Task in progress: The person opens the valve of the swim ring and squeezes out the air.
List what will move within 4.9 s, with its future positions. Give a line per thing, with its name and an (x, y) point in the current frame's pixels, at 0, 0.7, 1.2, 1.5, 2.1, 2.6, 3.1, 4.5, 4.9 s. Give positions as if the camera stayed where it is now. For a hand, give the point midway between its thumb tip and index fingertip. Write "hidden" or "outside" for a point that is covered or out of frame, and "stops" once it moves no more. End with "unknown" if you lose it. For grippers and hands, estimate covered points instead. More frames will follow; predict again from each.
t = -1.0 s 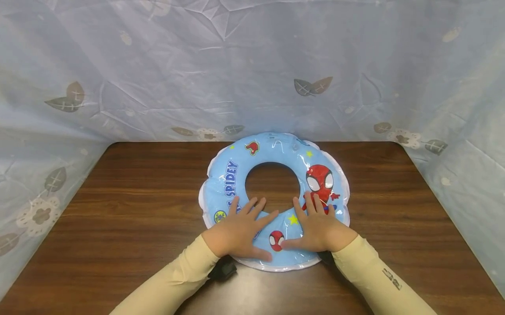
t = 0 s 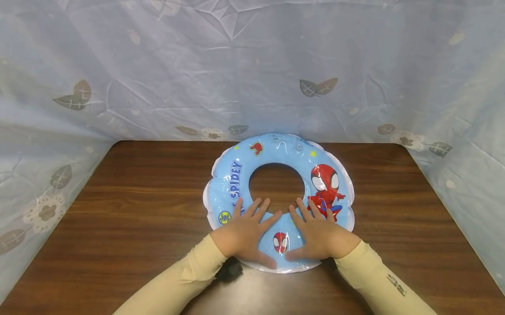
left hand: (278, 236) (266, 221) (270, 228) (270, 230) unknown

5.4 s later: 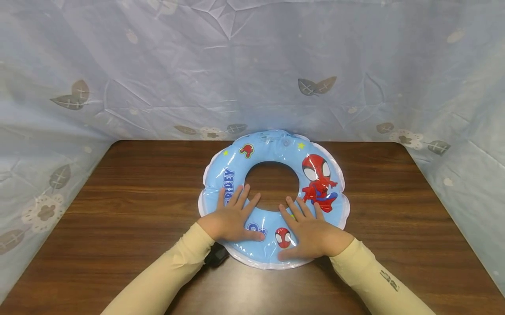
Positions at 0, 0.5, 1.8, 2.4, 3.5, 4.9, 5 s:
right hand: (278, 230) (284, 217) (294, 212) (295, 212) (294, 212) (292, 216) (293, 216)

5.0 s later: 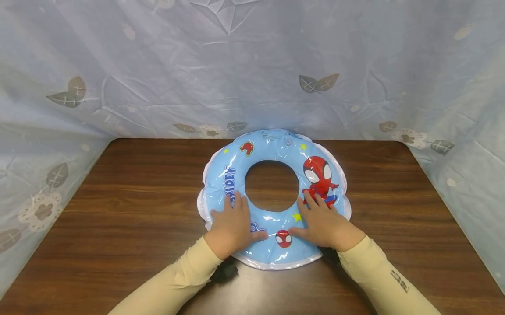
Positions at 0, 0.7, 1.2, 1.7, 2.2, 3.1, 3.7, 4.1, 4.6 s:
left hand: (254, 216) (254, 205) (254, 209) (260, 211) (253, 219) (258, 221) (269, 224) (264, 210) (253, 201)
right hand: (293, 216) (301, 202) (300, 206) (294, 209) (291, 218) (295, 218) (299, 210) unknown

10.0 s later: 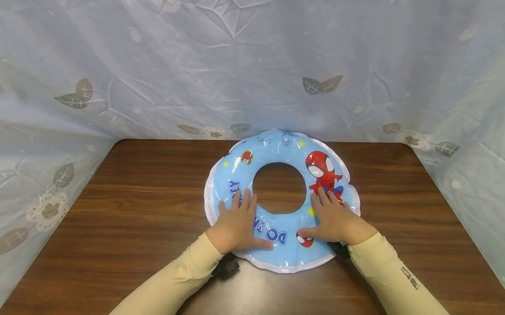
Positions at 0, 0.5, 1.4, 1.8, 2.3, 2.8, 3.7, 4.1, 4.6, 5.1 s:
right hand: (303, 213) (303, 214) (301, 223) (303, 225) (303, 225) (301, 221) (308, 210) (307, 211) (308, 213) (308, 216)

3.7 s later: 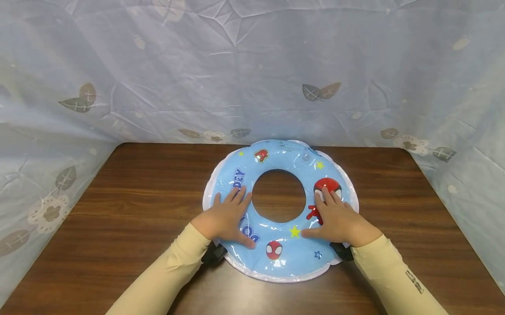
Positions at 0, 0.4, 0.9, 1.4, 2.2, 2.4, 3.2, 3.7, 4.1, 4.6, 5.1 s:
right hand: (307, 214) (306, 215) (307, 216) (307, 219) (306, 220) (306, 219) (310, 192) (303, 206) stops

